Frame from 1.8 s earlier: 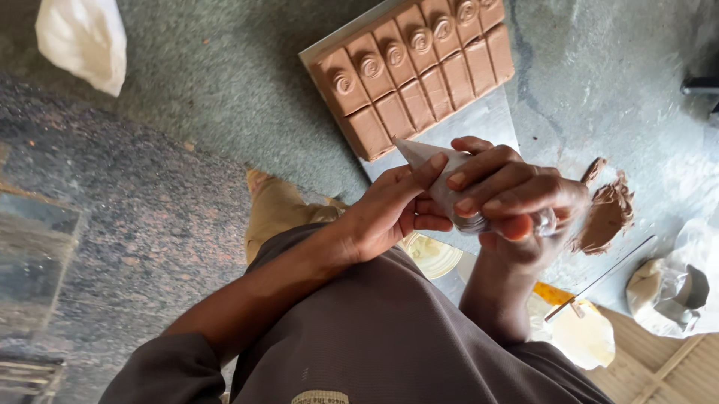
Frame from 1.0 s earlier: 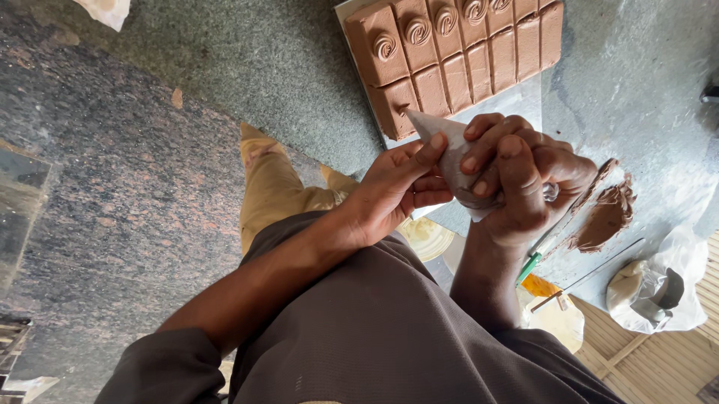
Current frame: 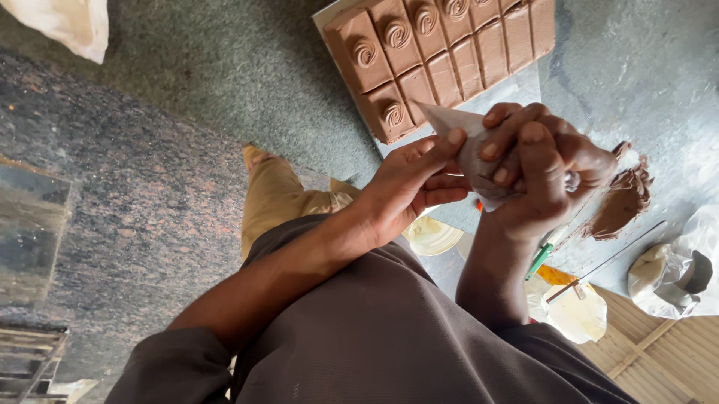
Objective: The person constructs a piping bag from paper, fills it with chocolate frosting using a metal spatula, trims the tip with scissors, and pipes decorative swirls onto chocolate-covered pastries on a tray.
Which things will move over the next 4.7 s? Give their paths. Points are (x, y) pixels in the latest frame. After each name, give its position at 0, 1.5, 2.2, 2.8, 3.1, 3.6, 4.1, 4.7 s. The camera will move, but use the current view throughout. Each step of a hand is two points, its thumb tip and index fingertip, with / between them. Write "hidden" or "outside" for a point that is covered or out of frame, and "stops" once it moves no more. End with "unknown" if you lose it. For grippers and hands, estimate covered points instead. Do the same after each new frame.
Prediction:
piping bag of chocolate frosting: (472, 148) (505, 134) (527, 132) (522, 121) (528, 133) (541, 125) (539, 129) (554, 111)
left hand: (450, 139)/(467, 151) (473, 128)/(482, 146) (499, 126)/(501, 140) (489, 121)/(494, 143) (501, 125)/(504, 145) (505, 120)/(505, 144) (504, 126)/(502, 145) (506, 118)/(505, 135)
right hand: (537, 135)/(529, 184) (565, 114)/(554, 168) (596, 121)/(583, 165) (584, 111)/(574, 154) (601, 123)/(590, 167) (606, 106)/(597, 152) (613, 118)/(598, 161) (623, 96)/(609, 140)

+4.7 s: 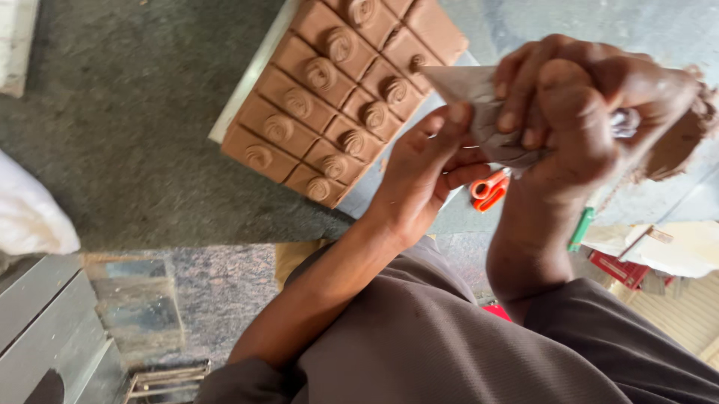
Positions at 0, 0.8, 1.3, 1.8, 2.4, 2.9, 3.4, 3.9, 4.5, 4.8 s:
piping bag of chocolate frosting: (488, 110) (549, 88) (574, 83) (682, 178) (332, 352) (243, 245) (253, 225) (282, 296) stops
metal tray of chocolate pastries: (377, 132) (377, 132) (377, 132) (377, 132) (377, 132) (377, 132) (459, 124) (489, 183) stops
left hand: (454, 117)/(474, 121) (480, 98)/(499, 110) (478, 101)/(493, 111) (454, 133)/(481, 138) (268, 236)/(218, 193) (240, 191)/(188, 176) (238, 175)/(179, 158) (306, 220)/(280, 208) (418, 207)/(418, 217) (413, 199)/(413, 198)
right hand: (564, 68)/(567, 129) (625, 46)/(607, 112) (618, 50)/(603, 121) (643, 168)/(614, 202) (496, 297)/(526, 240) (440, 171)/(463, 120) (428, 177)/(425, 146) (560, 209)/(613, 190) (500, 248)/(530, 226) (490, 178)/(526, 145)

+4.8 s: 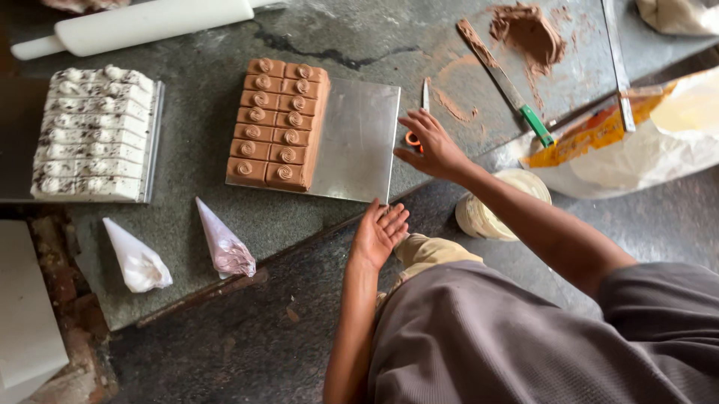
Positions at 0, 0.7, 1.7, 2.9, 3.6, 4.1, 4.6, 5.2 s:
metal tray of chocolate pastries: (316, 134) (296, 186) (305, 215) (305, 188) (304, 194) stops
left hand: (373, 202)/(388, 207) (329, 272)/(340, 261) (331, 279)/(329, 277) (254, 270)/(263, 261) (299, 281)/(312, 273) (299, 274)/(311, 265) (298, 272)/(309, 260) (348, 254)/(347, 250)
right hand: (400, 150)/(405, 117) (384, 210)/(381, 207) (341, 137)/(344, 147) (422, 169)/(421, 151) (335, 118)/(335, 116) (377, 163)/(380, 163) (436, 207)/(428, 212) (442, 206)/(432, 167)

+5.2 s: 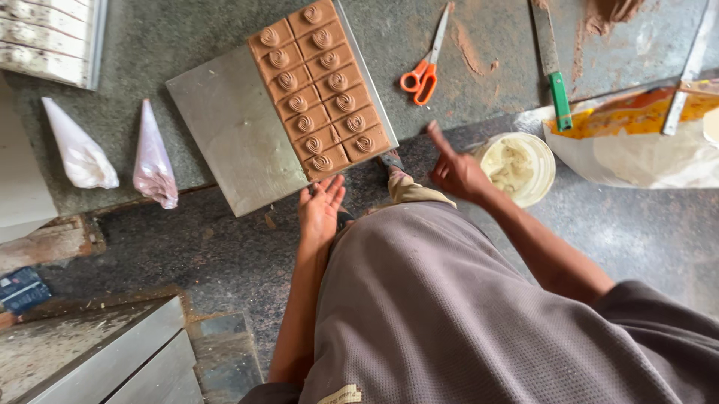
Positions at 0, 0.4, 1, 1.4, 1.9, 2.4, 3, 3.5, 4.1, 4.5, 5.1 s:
metal tray of chocolate pastries: (283, 110) (263, 102) (285, 109) (286, 94) (272, 117) (253, 84) (248, 104) (223, 76) (185, 54) stops
left hand: (319, 185)/(320, 180) (291, 178)/(305, 168) (297, 187)/(321, 175) (253, 173)/(268, 172) (224, 175)/(236, 162) (209, 164)/(213, 161) (209, 209)/(238, 195) (149, 183)/(183, 170) (197, 213)/(210, 202) (222, 175)/(226, 161) (130, 176)/(111, 174)
right hand: (432, 165)/(437, 118) (400, 148)/(390, 142) (375, 149)/(368, 153) (400, 122)/(390, 120) (392, 91)/(357, 120) (364, 103)/(339, 132) (368, 129)/(341, 145) (343, 116)/(332, 132) (337, 126)/(325, 148) (359, 91)/(347, 95) (345, 40)/(340, 38)

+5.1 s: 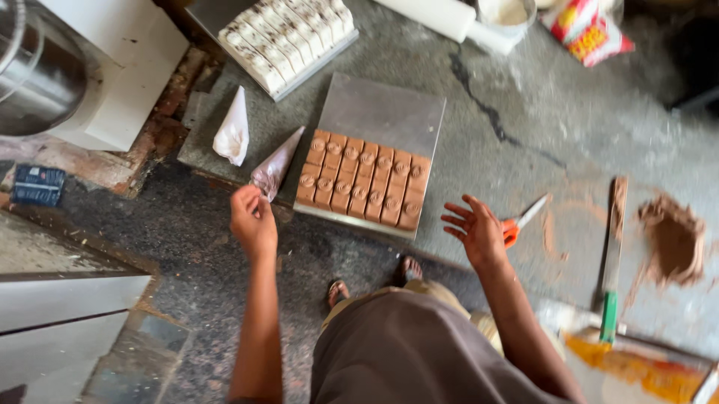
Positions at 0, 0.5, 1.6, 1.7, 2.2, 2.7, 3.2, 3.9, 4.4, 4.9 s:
piping bag of chocolate frosting: (275, 167) (260, 168) (214, 147) (214, 147) (214, 147) (214, 147) (214, 147) hidden hidden hidden
metal tray of chocolate pastries: (371, 156) (371, 156) (371, 156) (371, 156) (397, 151) (406, 191) (424, 232) (576, 209) outside outside
left hand: (264, 198)/(251, 189) (260, 182)/(245, 148) (188, 142)/(183, 128) (184, 146)/(174, 133) (323, 248)/(326, 244) (346, 258)/(357, 249) (354, 271)/(370, 263) (468, 163)/(481, 168) outside outside
right hand: (474, 201)/(463, 196) (456, 184)/(449, 181) (450, 168)/(453, 163) (448, 150)/(454, 144) (432, 103)/(451, 83) (478, 167)/(494, 158) (516, 198)/(509, 212) (661, 250)/(619, 259) outside outside

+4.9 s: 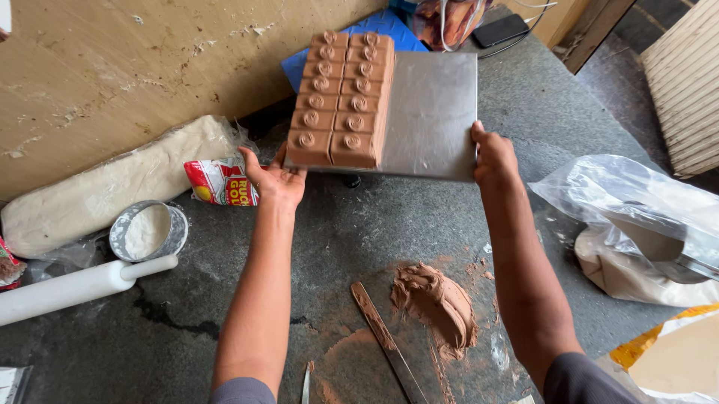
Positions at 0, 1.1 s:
metal tray of chocolate pastries: (384, 110) (366, 142)
left hand: (238, 146)/(293, 144) (284, 391)/(274, 377)
right hand: (476, 121)/(470, 134) (486, 403)/(469, 402)

